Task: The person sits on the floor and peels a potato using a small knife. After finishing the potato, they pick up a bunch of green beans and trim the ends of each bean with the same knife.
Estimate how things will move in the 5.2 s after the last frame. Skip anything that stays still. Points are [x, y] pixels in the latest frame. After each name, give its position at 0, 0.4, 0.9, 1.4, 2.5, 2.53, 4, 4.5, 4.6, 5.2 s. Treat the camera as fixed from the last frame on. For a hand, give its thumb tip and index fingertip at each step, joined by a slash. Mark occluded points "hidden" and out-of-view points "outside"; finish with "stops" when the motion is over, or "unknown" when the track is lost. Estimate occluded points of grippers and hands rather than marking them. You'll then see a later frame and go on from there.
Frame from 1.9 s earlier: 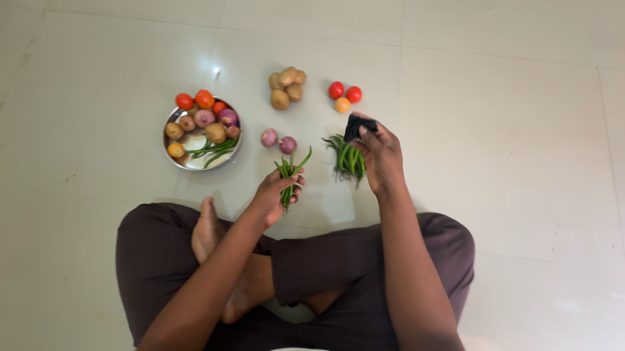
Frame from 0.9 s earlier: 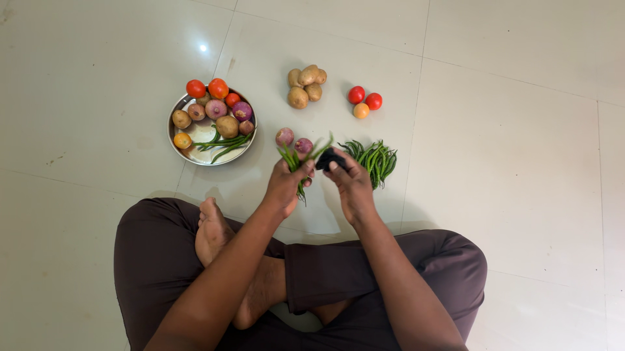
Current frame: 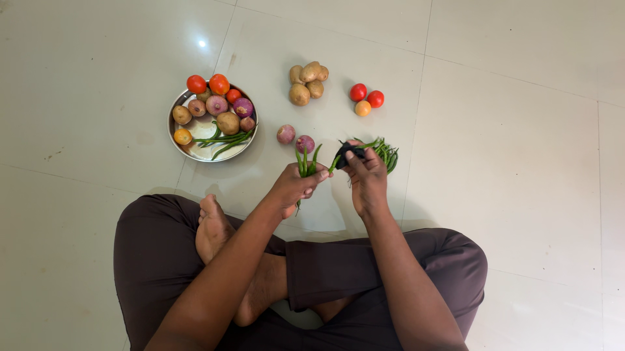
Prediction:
black cloth: [348, 153] [333, 164] [361, 150] [348, 157] [336, 165] [331, 166] [330, 167] [338, 163] [330, 166] [332, 167]
left hand: [327, 175]/[329, 177] [324, 174]/[321, 173] [325, 175]/[319, 173] [328, 175]/[323, 176] [321, 169]/[322, 173] stops
right hand: [349, 155]/[348, 145] [334, 162]/[329, 158] [365, 146]/[360, 142] [355, 150]/[348, 148] [337, 161]/[331, 156] [334, 162]/[328, 157] [331, 166]/[328, 158] [338, 162]/[333, 154] [330, 166]/[326, 160] [331, 163]/[325, 160]

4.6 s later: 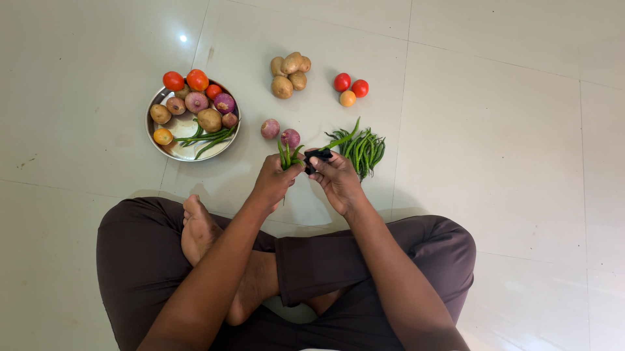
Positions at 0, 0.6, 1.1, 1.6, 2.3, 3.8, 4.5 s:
black cloth: [315, 159] [317, 160] [341, 147] [337, 150] [427, 127] [311, 154] [343, 143]
small bunch of green chilies: [287, 158] [285, 159] [287, 160] [291, 162] [327, 152] [287, 162] [287, 161]
long green chili: [337, 142] [329, 143] [331, 151] [323, 157] hidden hidden hidden
left hand: [304, 164]/[306, 163] [307, 167]/[306, 165] [309, 168]/[301, 164] [312, 174]/[305, 173] [345, 164]/[337, 162] [297, 157]/[300, 147] [306, 165]/[310, 164]
right hand: [315, 159]/[311, 153] [316, 156]/[310, 153] [341, 141]/[335, 136] [333, 147]/[329, 142] [434, 123]/[429, 118] [309, 157]/[306, 149] [342, 142]/[344, 133]

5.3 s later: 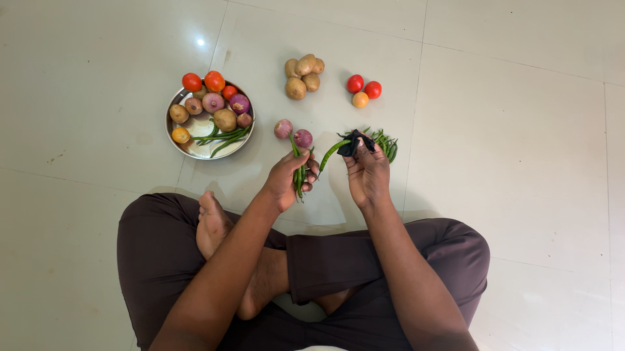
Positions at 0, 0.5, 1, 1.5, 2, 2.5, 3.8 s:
black cloth: [353, 143] [357, 142] [341, 142] [327, 151] [337, 152] [324, 159] [325, 157]
small bunch of green chilies: [298, 172] [299, 166] [284, 160] [285, 157] [297, 162] [295, 159] [292, 162]
curved green chili: [333, 148] [335, 150] [320, 128] [321, 126] [336, 151] [335, 137] [336, 141]
left hand: [305, 149]/[311, 158] [321, 166]/[329, 173] [311, 157]/[314, 156] [314, 158]/[310, 155] [320, 165]/[309, 165] stops
right hand: [362, 143]/[358, 135] [365, 141]/[361, 133] [355, 143]/[346, 135] [331, 158]/[326, 137] [339, 150]/[337, 142] [325, 159]/[320, 154] [326, 160]/[321, 152]

